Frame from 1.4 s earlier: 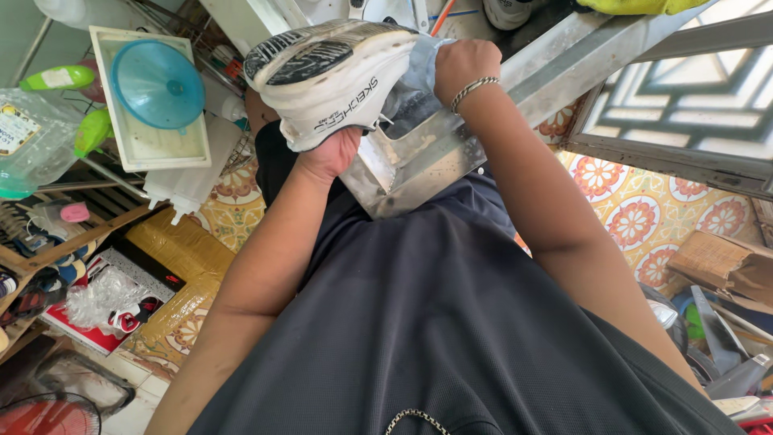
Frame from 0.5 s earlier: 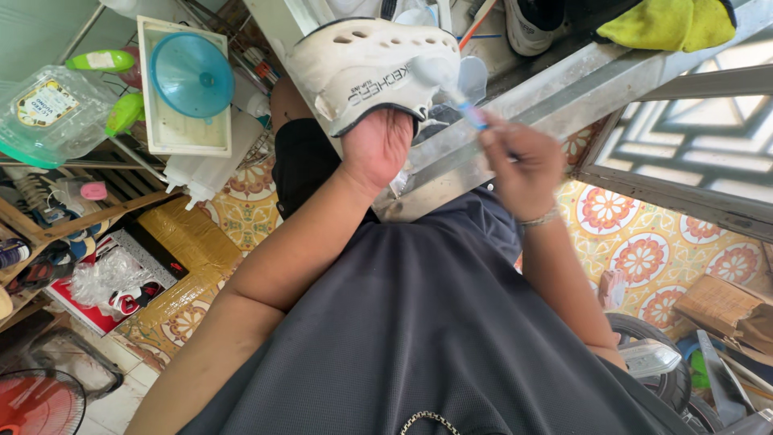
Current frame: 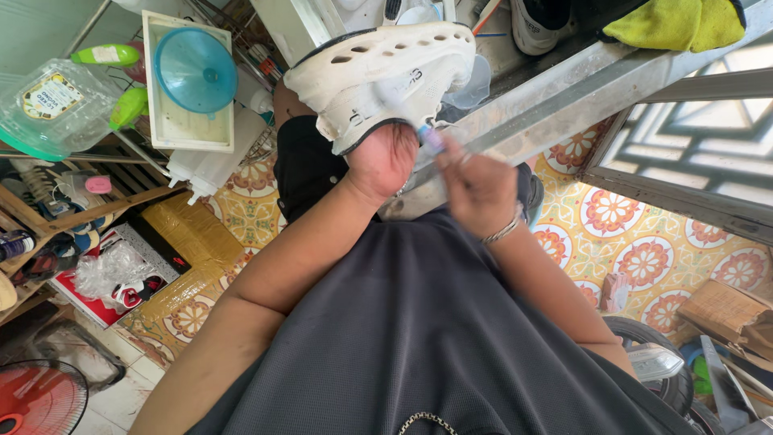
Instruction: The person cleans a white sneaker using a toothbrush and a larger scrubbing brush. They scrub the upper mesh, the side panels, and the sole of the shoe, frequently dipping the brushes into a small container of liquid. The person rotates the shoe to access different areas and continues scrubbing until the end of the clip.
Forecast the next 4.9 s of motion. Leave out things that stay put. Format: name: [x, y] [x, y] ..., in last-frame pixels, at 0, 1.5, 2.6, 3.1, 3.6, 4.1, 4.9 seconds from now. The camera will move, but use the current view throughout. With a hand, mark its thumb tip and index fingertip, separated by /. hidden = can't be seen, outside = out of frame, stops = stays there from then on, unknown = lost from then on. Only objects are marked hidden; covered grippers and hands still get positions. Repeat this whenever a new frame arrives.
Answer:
white Skechers sneaker: [378, 77] [373, 91] [355, 61] [384, 84] [383, 82] [371, 73] [384, 55]
blue and white toothbrush: [417, 124] [482, 104] [507, 71] [497, 91] [478, 105] [472, 62] [510, 89]
left hand: [372, 98]/[401, 83] [351, 105]/[385, 85] [329, 80]/[362, 61] [354, 103]/[388, 80] [350, 100]/[384, 78] [369, 94]/[392, 72] [396, 78]/[401, 63]
right hand: [448, 155]/[452, 153] [496, 136]/[499, 151] [517, 82]/[526, 82] [503, 115]/[505, 133] [501, 123]/[506, 136] [483, 76]/[494, 77] [527, 112]/[518, 118]

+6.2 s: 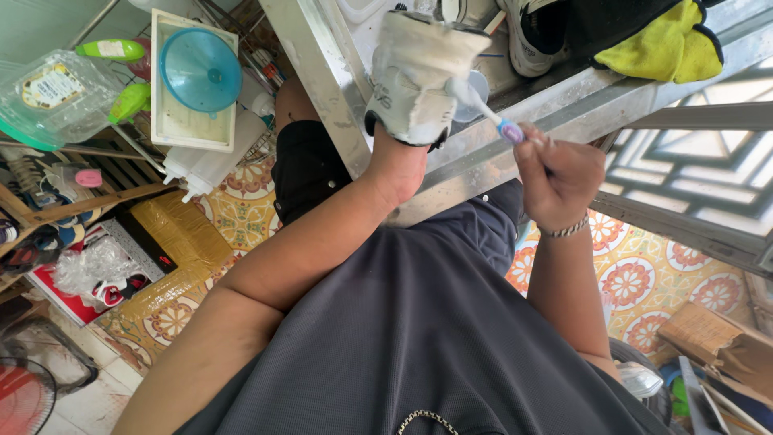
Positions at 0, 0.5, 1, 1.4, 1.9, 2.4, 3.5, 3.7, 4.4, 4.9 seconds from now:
white Skechers sneaker: [420, 75] [435, 64] [448, 67] [380, 53] [376, 53] [367, 72] [402, 117] [405, 114] [404, 117] [407, 88]
blue and white toothbrush: [498, 122] [504, 145] [546, 85] [484, 95] [498, 91] [513, 86] [424, 139] [417, 149] [433, 144] [510, 110]
left hand: [420, 105]/[419, 82] [446, 116]/[450, 83] [412, 123]/[421, 100] [380, 106]/[386, 77] [384, 118]/[389, 89] [363, 115]/[370, 88] [379, 139]/[392, 117] [379, 139]/[392, 117] [373, 148]/[384, 124] [368, 137]/[375, 108]
right hand: [515, 142]/[516, 154] [526, 159]/[531, 183] [557, 113]/[556, 112] [495, 94]/[507, 93] [482, 88]/[483, 93] [526, 97]/[533, 107] [442, 149]/[436, 131] [447, 158]/[441, 139] [466, 150]/[466, 143] [521, 120]/[527, 120]

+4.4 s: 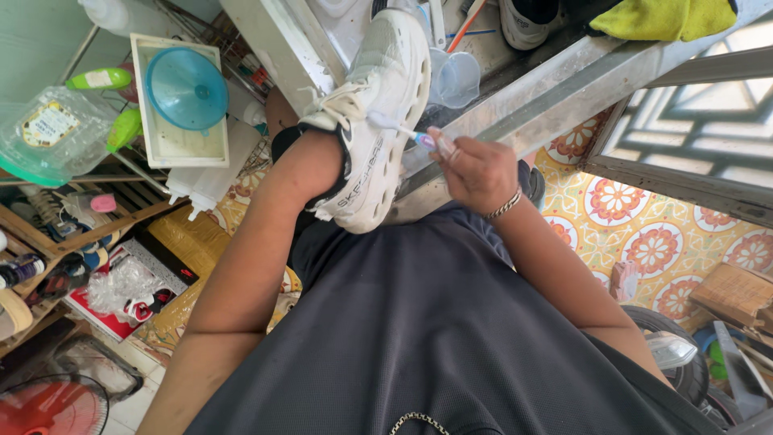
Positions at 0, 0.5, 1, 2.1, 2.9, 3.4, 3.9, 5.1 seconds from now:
white Skechers sneaker: [374, 118] [357, 91] [486, 47] outside outside stops
blue and white toothbrush: [415, 137] [493, 90] hidden [454, 81] stops
white Skechers sneaker: [529, 23] [529, 23] [529, 23] [529, 23] outside outside [319, 51] outside
white scrubbing brush: [436, 18] [436, 18] [436, 18] [436, 18] [436, 18] [436, 18] [436, 18] outside
left hand: [353, 149]/[362, 123] [346, 138]/[349, 108] [503, 117]/[518, 85] [232, 141]/[220, 126] [321, 62]/outside [336, 37]/outside [323, 119]/[278, 49] [338, 88]/[258, 18]
right hand: [449, 140]/[447, 133] [504, 101]/[510, 100] [483, 155]/[518, 77] outside [492, 26]/[500, 16] outside [460, 73]/[462, 43] [418, 8]/[412, 6]

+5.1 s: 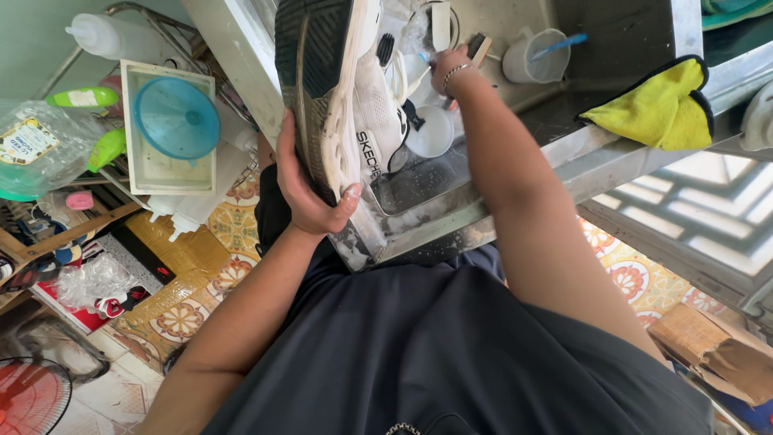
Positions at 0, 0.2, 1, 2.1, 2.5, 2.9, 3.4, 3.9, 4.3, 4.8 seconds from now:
white Skechers sneaker: [341, 97] [340, 105] [342, 165] [427, 247] [422, 255] [423, 246] [421, 243] stops
white scrubbing brush: [441, 29] [444, 24] hidden [475, 228] [477, 225] [481, 207] [452, 214] [416, 237] [445, 210] [410, 239]
left hand: [356, 185]/[286, 113] [354, 182]/[285, 113] [355, 199]/[289, 135] [413, 278]/[420, 240] [400, 292]/[405, 277] [400, 294]/[404, 276] [400, 290]/[401, 272] stops
right hand: [437, 62]/[432, 58] [444, 53]/[446, 39] [434, 152]/[441, 141] [463, 239]/[484, 224] [472, 235]/[482, 232] [470, 229]/[473, 232] [448, 228]/[460, 234] [434, 248]/[441, 246] [444, 226]/[457, 230] [433, 243]/[445, 245]

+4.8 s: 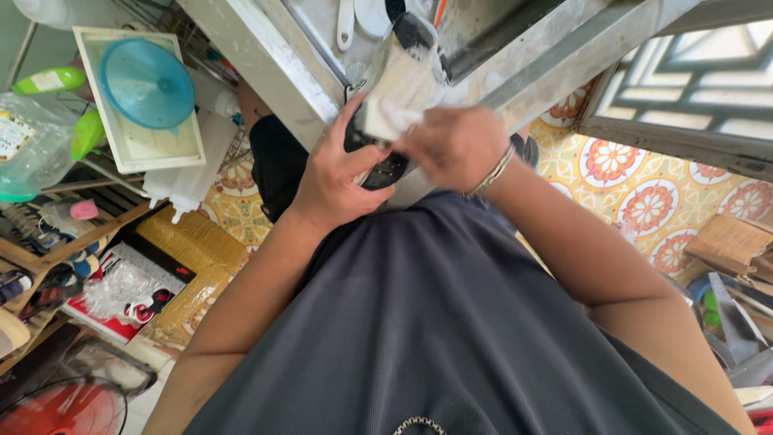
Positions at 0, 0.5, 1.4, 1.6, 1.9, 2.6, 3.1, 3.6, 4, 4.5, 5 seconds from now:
white scrubbing brush: [390, 118] [409, 101] [383, 120] [401, 70] [393, 100] [414, 84] [399, 127] [409, 104] [398, 130] [384, 163] [426, 131]
left hand: [390, 184]/[386, 151] [391, 181]/[384, 152] [391, 181]/[385, 154] [391, 182]/[385, 153] [389, 182]/[382, 154] [390, 179]/[382, 152] [389, 177]/[378, 150] [389, 175]/[377, 149] [397, 170]/[377, 103] [405, 161]/[368, 94] [403, 162]/[373, 97]
right hand: [419, 128]/[433, 129] [426, 132]/[439, 128] [415, 128]/[424, 124] [406, 104]/[427, 103] [405, 131]/[423, 129] [425, 115]/[441, 116] [430, 137]/[438, 137] [427, 132]/[439, 129] [419, 152]/[423, 140] [421, 172]/[423, 166] [429, 164]/[436, 155]

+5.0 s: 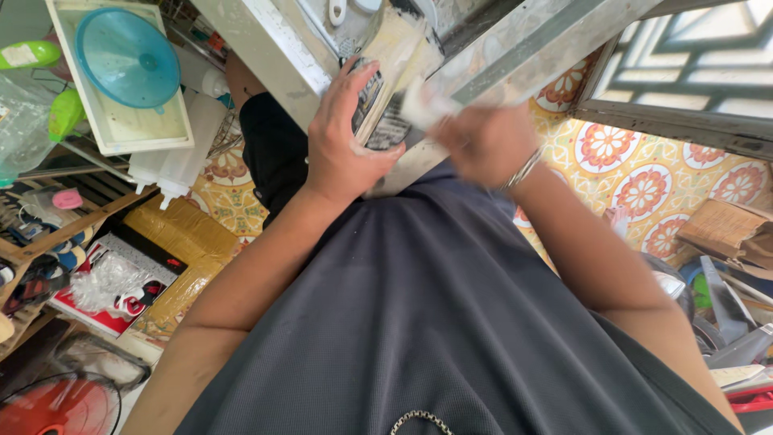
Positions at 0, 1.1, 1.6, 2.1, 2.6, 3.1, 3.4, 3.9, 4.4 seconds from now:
white scrubbing brush: [426, 106] [434, 97] [456, 78] [459, 73] [432, 99] [400, 127] [395, 129] [373, 111] [396, 46]
left hand: [403, 138]/[373, 66] [393, 147]/[371, 83] [379, 163]/[370, 126] [379, 160]/[371, 127] [378, 162]/[371, 132] [383, 170]/[381, 137] [381, 171]/[381, 141] [380, 176]/[381, 148] [380, 177]/[380, 147]
right hand: [430, 141]/[437, 132] [433, 139]/[442, 140] [443, 118]/[455, 125] [450, 110]/[458, 121] [436, 124]/[442, 122] [432, 145]/[438, 141] [423, 148]/[431, 143] [404, 139]/[404, 123] [408, 102]/[411, 96]

